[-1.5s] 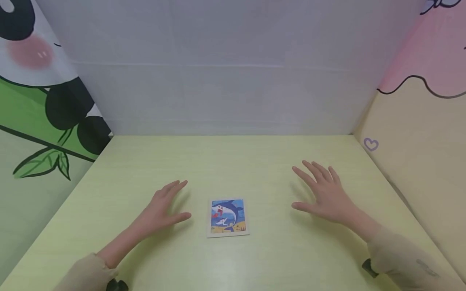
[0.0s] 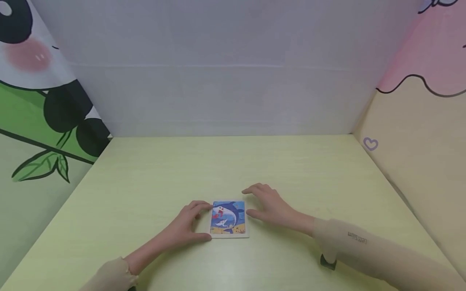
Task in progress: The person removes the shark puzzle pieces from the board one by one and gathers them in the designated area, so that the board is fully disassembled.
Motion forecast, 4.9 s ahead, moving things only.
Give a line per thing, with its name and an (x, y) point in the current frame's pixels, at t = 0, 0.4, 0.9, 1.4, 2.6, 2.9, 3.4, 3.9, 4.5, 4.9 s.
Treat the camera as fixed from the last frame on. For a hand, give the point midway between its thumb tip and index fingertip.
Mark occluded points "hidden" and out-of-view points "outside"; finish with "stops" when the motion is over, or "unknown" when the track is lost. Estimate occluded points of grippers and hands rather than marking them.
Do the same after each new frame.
right hand: (238, 202) (232, 204) (231, 204) (231, 205) (233, 205) (233, 205) (232, 205) stops

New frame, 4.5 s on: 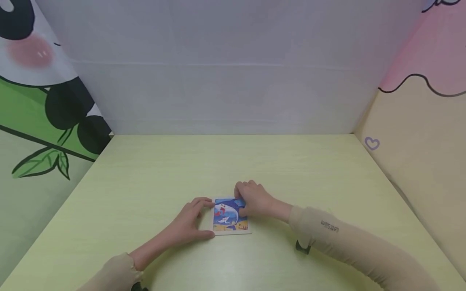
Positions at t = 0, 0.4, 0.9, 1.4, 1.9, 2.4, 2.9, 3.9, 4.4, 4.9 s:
light blue corner puzzle piece: (240, 203) (240, 203) (240, 203) (241, 202) (241, 203) (240, 203) (248, 199) (304, 169) stops
right hand: (231, 206) (229, 205) (230, 207) (229, 207) (232, 203) (232, 203) (242, 198) (296, 169) stops

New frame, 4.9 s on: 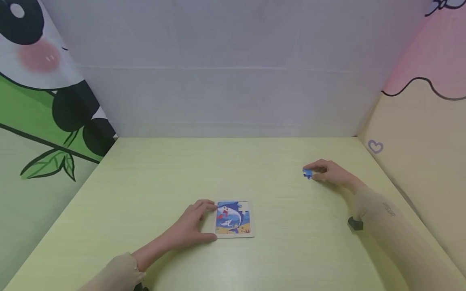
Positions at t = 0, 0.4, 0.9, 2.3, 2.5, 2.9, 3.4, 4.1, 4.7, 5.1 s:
dark blue shark-back puzzle piece: (234, 206) (234, 206) (234, 206) (234, 206) (233, 205) (233, 206) (234, 205) (254, 184) (285, 171) (290, 171)
right hand: (301, 173) (299, 168) (257, 178) (233, 206) (232, 206) (229, 204) (230, 204) (252, 182) (281, 171) (286, 171)

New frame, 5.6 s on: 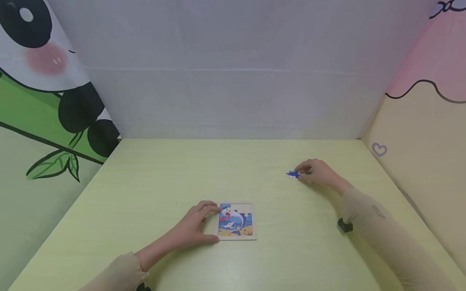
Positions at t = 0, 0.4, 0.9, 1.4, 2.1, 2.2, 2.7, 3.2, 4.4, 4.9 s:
right hand: (290, 174) (290, 174) (284, 174) (250, 182) (223, 212) (223, 213) (222, 214) (219, 208) (218, 205) (222, 195)

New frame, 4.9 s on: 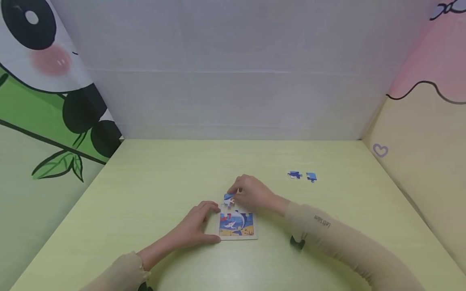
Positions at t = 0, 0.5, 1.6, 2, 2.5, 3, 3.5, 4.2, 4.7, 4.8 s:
blue and white shark-face puzzle piece: (229, 200) (253, 178) (276, 173) stops
right hand: (224, 195) (248, 174) (272, 171) (272, 171) (271, 173) (271, 172) (263, 175) (242, 203) (238, 219) (237, 219)

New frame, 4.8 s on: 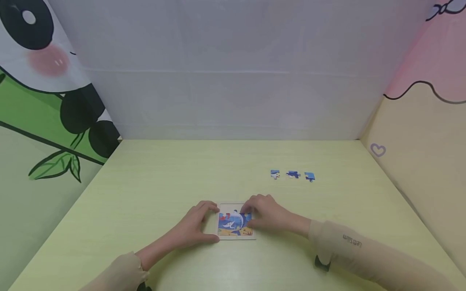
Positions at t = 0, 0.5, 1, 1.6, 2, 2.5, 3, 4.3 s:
blue shark-body puzzle piece with white stripe: (246, 219) (246, 219) (246, 218) (246, 219) (246, 219) (246, 217) (266, 210) (312, 192)
right hand: (237, 218) (236, 219) (235, 219) (237, 219) (237, 219) (238, 218) (259, 209) (306, 191)

